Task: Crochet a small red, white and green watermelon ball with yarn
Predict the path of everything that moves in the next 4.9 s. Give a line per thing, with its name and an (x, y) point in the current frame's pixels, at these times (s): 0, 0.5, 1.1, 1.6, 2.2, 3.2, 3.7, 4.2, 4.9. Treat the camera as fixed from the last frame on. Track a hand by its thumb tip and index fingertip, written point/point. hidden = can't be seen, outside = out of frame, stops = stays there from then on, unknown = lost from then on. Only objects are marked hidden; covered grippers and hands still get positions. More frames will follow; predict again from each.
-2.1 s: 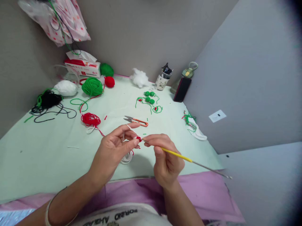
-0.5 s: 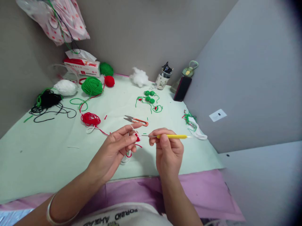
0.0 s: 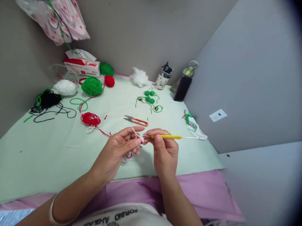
yellow-handled crochet hook: (170, 137) (175, 139) (176, 139) (171, 136) (170, 136) (175, 157) (157, 178) (176, 143) (169, 139)
white yarn strand: (126, 158) (125, 159) (125, 159) (125, 159) (123, 159) (123, 134) (125, 134) (124, 133) (125, 157)
left hand: (143, 137)/(144, 128) (144, 137)/(143, 128) (144, 138)/(144, 128) (145, 142)/(141, 121) (143, 138)/(136, 118) (140, 137)/(135, 119) (138, 140)/(136, 125) (140, 136)/(137, 119) (143, 134)/(143, 123)
right hand: (156, 134)/(149, 135) (162, 136)/(154, 137) (162, 137)/(153, 139) (163, 135)/(155, 139) (161, 133)/(155, 137) (153, 146)/(144, 144) (142, 152)/(134, 148) (161, 139)/(153, 140) (155, 135)/(147, 135)

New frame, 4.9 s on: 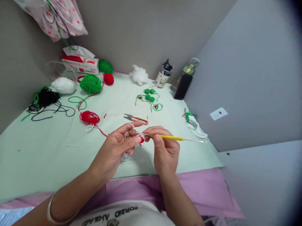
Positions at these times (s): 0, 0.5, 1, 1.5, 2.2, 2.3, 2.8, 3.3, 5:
yellow-handled crochet hook: (171, 137) (173, 131) (170, 161) (147, 170) (171, 136) (166, 136) (168, 130) (162, 146) (211, 129)
small red and white crochet piece: (142, 139) (140, 138) (136, 138) (136, 137) (133, 140) (136, 141) (136, 142) (136, 140) (208, 147)
green yarn strand: (76, 100) (76, 100) (76, 100) (76, 100) (76, 100) (76, 100) (76, 100) (76, 100) (80, 94)
white yarn strand: (125, 156) (123, 154) (126, 127) (131, 128) (128, 126) (129, 129) (133, 130) (132, 131) (115, 131)
left hand: (143, 133)/(143, 121) (141, 134)/(142, 124) (137, 134)/(136, 123) (137, 132)/(138, 118) (136, 133)/(138, 121) (139, 135)/(142, 124) (141, 140)/(145, 126) (144, 140)/(144, 125) (90, 95)/(92, 90)
right hand: (156, 134)/(148, 134) (162, 130)/(153, 133) (149, 147)/(139, 144) (138, 144)/(128, 139) (156, 133)/(148, 135) (151, 133)/(144, 134) (161, 128)/(154, 134) (143, 139)/(139, 138) (206, 136)/(206, 140)

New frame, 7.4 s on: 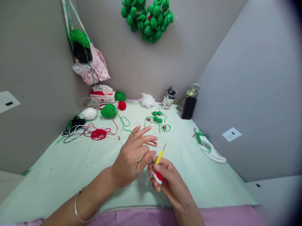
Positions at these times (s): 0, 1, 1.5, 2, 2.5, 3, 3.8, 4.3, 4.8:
yellow-handled crochet hook: (159, 159) (180, 179) (186, 183) (187, 163) (172, 191) (181, 168) (190, 167) (184, 206) (184, 177)
small red and white crochet piece: (158, 178) (155, 166) (157, 170) (152, 165) (154, 169) (156, 168) (155, 164) stops
green yarn strand: (130, 131) (132, 138) (133, 141) stops
white yarn strand: (147, 178) (130, 148) stops
left hand: (152, 149)/(153, 165) (158, 156)/(157, 142) (158, 163)/(160, 148) (155, 160)/(157, 146) (158, 160)/(156, 146) (159, 163)/(158, 148) (157, 163)/(156, 150) (153, 162)/(154, 154) (157, 165)/(152, 154)
right hand: (154, 163)/(148, 164) (160, 165)/(156, 158) (164, 167)/(162, 163) (176, 159)/(170, 158) (159, 168)/(154, 160) (166, 160)/(161, 160) (174, 163)/(166, 165) (162, 176)/(155, 171) (164, 166)/(158, 165)

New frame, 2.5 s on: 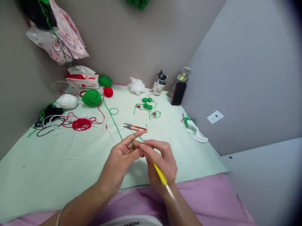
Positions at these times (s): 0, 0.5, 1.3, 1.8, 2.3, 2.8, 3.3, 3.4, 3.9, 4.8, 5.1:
yellow-handled crochet hook: (160, 174) (170, 151) (178, 149) (171, 187) (172, 159) (177, 161) (168, 185) (173, 174) (174, 149) (181, 164) (167, 185)
small red and white crochet piece: (142, 154) (144, 153) (142, 150) (140, 149) (141, 150) (138, 149) (138, 150) (137, 151) (143, 152) (141, 150) (142, 149)
left hand: (146, 145)/(145, 131) (147, 148)/(146, 133) (145, 148)/(144, 136) (141, 148)/(142, 139) (145, 150)/(140, 140) (139, 144)/(138, 136) (139, 143)/(140, 133) (139, 144)/(140, 134) (145, 150)/(143, 135) (144, 149)/(143, 138) (141, 148)/(141, 142)
right hand: (147, 153)/(141, 146) (154, 145)/(149, 145) (162, 147)/(154, 150) (150, 161)/(142, 157) (152, 151)/(145, 151) (157, 153)/(149, 151) (148, 161)/(139, 158) (150, 158)/(141, 156) (160, 146)/(153, 147) (158, 156)/(150, 153) (148, 160)/(142, 155)

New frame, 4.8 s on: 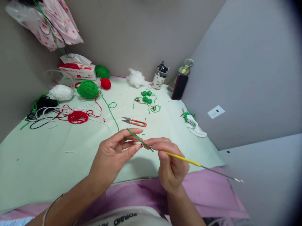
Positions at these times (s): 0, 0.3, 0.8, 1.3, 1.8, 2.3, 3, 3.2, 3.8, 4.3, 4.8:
yellow-handled crochet hook: (184, 159) (168, 180) (172, 151) (171, 140) (171, 136) (171, 136) (169, 138) (170, 139) (170, 136) (170, 136) (170, 143)
small red and white crochet piece: (141, 144) (141, 143) (146, 145) (151, 146) (158, 153) (157, 152) (149, 151) (150, 148) (150, 146) (148, 145) (143, 144)
white yarn strand: (108, 127) (108, 127) (108, 127) (109, 134) (109, 133) (109, 134) (106, 129) stops
left hand: (144, 143)/(142, 132) (140, 142)/(140, 135) (143, 141)/(143, 135) (145, 135)/(153, 127) (144, 144)/(148, 130) (151, 148)/(157, 140) (140, 140)/(145, 132) (140, 142)/(143, 129) (138, 138)/(141, 134) (138, 137)/(146, 130) (139, 138)/(146, 128)
right hand: (158, 150)/(150, 147) (147, 155)/(142, 150) (153, 143)/(147, 142) (159, 139)/(154, 140) (163, 140)/(157, 147) (164, 140)/(158, 147) (156, 143)/(150, 148) (158, 141)/(153, 145) (159, 137)/(153, 143) (158, 136)/(152, 140) (152, 139)/(145, 143)

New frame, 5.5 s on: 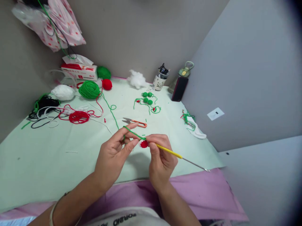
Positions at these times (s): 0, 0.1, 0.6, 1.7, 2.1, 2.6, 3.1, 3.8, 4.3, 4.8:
yellow-handled crochet hook: (170, 152) (171, 154) (162, 169) (172, 151) (177, 144) (172, 143) (175, 139) (182, 161) (178, 167) (179, 148)
small red and white crochet piece: (143, 144) (144, 144) (144, 145) (141, 143) (136, 142) (145, 147) (141, 148) (141, 146) (143, 145) (138, 144)
left hand: (138, 139)/(138, 126) (140, 139)/(138, 127) (145, 143)/(142, 127) (145, 142)/(143, 126) (141, 139)/(144, 128) (145, 144)/(144, 131) (143, 144)/(145, 132) (140, 139)/(144, 131) (143, 144)/(144, 131) (140, 140)/(142, 130)
right hand: (151, 142)/(145, 141) (151, 143)/(145, 141) (147, 148)/(145, 143) (150, 144)/(146, 141) (159, 140)/(154, 141) (155, 140)/(150, 140) (162, 140)/(154, 142) (160, 152)/(151, 150) (153, 153)/(146, 148) (159, 145)/(152, 145)

